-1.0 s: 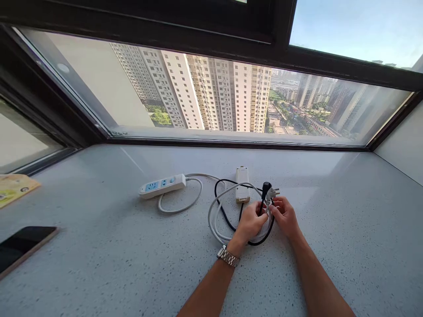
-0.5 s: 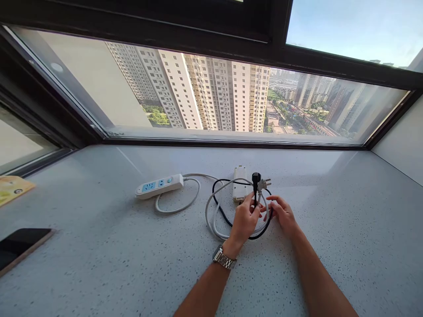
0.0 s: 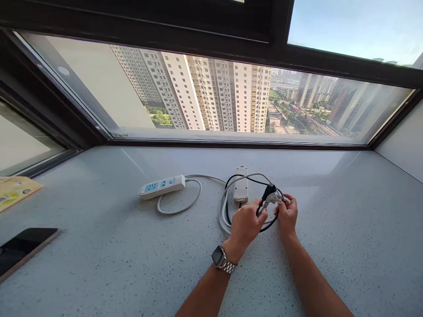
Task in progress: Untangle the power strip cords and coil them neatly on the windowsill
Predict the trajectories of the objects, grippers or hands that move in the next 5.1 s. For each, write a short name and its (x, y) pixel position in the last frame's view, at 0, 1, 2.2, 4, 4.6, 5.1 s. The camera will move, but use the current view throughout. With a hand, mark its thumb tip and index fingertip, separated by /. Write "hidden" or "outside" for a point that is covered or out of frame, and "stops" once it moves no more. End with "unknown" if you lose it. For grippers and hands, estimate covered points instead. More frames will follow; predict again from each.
cream power strip with black cord: (241, 186) (240, 190) (242, 187) (248, 193) (261, 227) (252, 201)
left hand: (263, 209)/(262, 206) (260, 219)/(258, 223) (253, 195)/(250, 211) (176, 132)/(177, 123) (420, 197)/(364, 179) (303, 177)/(307, 163)
right hand: (279, 198)/(283, 196) (267, 206)/(269, 191) (255, 213)/(256, 213) (281, 216)/(277, 224) (234, 264)/(245, 273) (269, 238)/(261, 242)

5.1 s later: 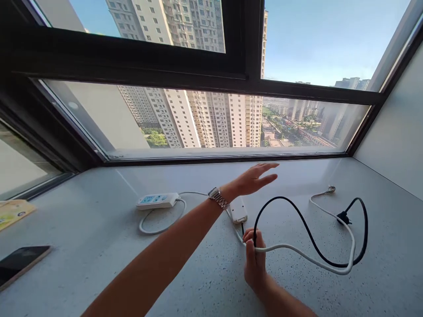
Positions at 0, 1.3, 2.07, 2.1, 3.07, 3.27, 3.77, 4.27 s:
cream power strip with black cord: (238, 210) (167, 188) (167, 188) (167, 188) (167, 188) (167, 188) (167, 188) hidden
white and blue power strip with gray cord: (157, 202) (122, 213) (120, 217) (121, 217) (118, 217) (116, 217) stops
left hand: (277, 183)/(282, 171) (226, 199)/(225, 196) (207, 228)/(207, 233) (207, 230)/(206, 237) (205, 235)/(185, 252) (204, 234)/(183, 252) (209, 236)/(191, 253) (214, 235)/(218, 237)
right hand: (251, 241)/(245, 247) (250, 225)/(248, 231) (296, 201)/(293, 206) (300, 200)/(297, 205) unknown

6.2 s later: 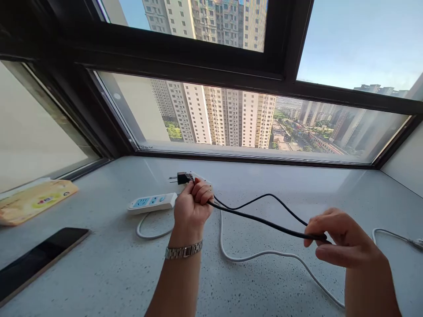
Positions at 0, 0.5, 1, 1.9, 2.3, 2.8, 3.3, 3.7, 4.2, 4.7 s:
cream power strip with black cord: (197, 179) (202, 185) (199, 179) (208, 188) (221, 192) (234, 199) (280, 210) (286, 209) (270, 211) (268, 218)
left hand: (194, 181)/(195, 180) (268, 187)/(263, 204) (198, 174)/(200, 198) (273, 196)/(276, 202) (208, 168)/(202, 198) (115, 176)/(114, 221) (215, 181)/(211, 193) (222, 182)/(219, 198) (256, 199)/(260, 204) (276, 210)/(274, 220)
right hand: (311, 246)/(306, 248) (295, 192)/(286, 195) (300, 191)/(299, 199) (276, 210)/(280, 221) (257, 224)/(271, 232) (280, 204)/(288, 211) (314, 182)/(311, 186) (309, 188)/(309, 197) (295, 204)/(295, 216) (299, 195)/(289, 214)

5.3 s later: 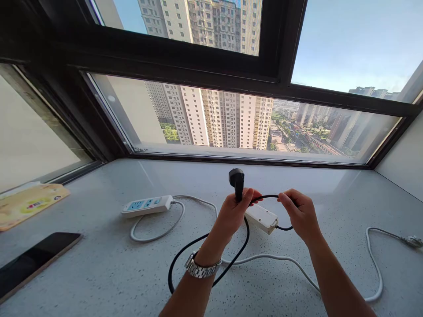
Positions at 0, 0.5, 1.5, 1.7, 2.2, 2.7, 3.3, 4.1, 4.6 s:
cream power strip with black cord: (261, 217) (273, 216) (260, 230) (259, 220) (277, 212) (280, 210) (288, 213) (278, 206) (276, 206)
left hand: (256, 189)/(261, 199) (242, 189)/(235, 200) (274, 221)/(273, 220) (284, 232)/(283, 220) (219, 175)/(212, 197) (185, 181)/(174, 208) (249, 185)/(263, 186) (287, 238)/(261, 238) (283, 228)/(282, 232)
right hand: (279, 194)/(277, 205) (290, 194)/(294, 203) (289, 194)/(290, 209) (284, 194)/(284, 209) (306, 180)/(308, 186) (251, 241)/(261, 239) (249, 219)/(255, 192) (281, 183)/(271, 198) (282, 191)/(278, 192)

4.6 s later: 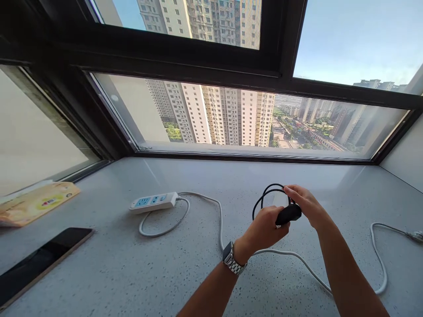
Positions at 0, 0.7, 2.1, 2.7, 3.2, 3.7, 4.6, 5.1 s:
cream power strip with black cord: hidden (279, 204) (263, 215) (271, 217) (265, 210) (252, 197) (251, 198) (251, 205)
left hand: (286, 224)/(285, 227) (273, 229)/(277, 214) unknown
right hand: (285, 187)/(281, 188) (282, 200)/(282, 194) (246, 234)/(252, 204) (265, 214)/(269, 197) (268, 195)/(268, 191) (271, 192)/(270, 198) (273, 193)/(267, 208) (252, 219)/(257, 198)

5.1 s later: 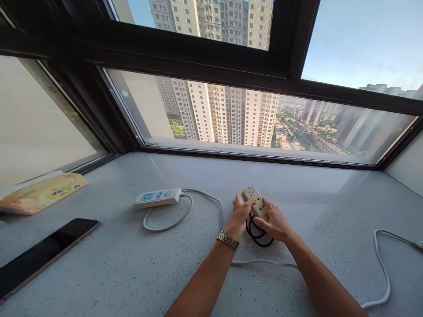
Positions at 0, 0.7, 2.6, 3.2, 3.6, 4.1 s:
cream power strip with black cord: (256, 204) (275, 197) (362, 205) stops
left hand: (253, 200)/(241, 191) (239, 190)/(233, 187) (255, 193)/(257, 193) (269, 186)/(282, 192) (207, 175)/(207, 177) (194, 170)/(196, 181)
right hand: (254, 219)/(259, 198) (274, 213)/(281, 192) (405, 214)/(387, 216) (268, 212)/(274, 225) (282, 213)/(286, 223) (308, 200)/(311, 206)

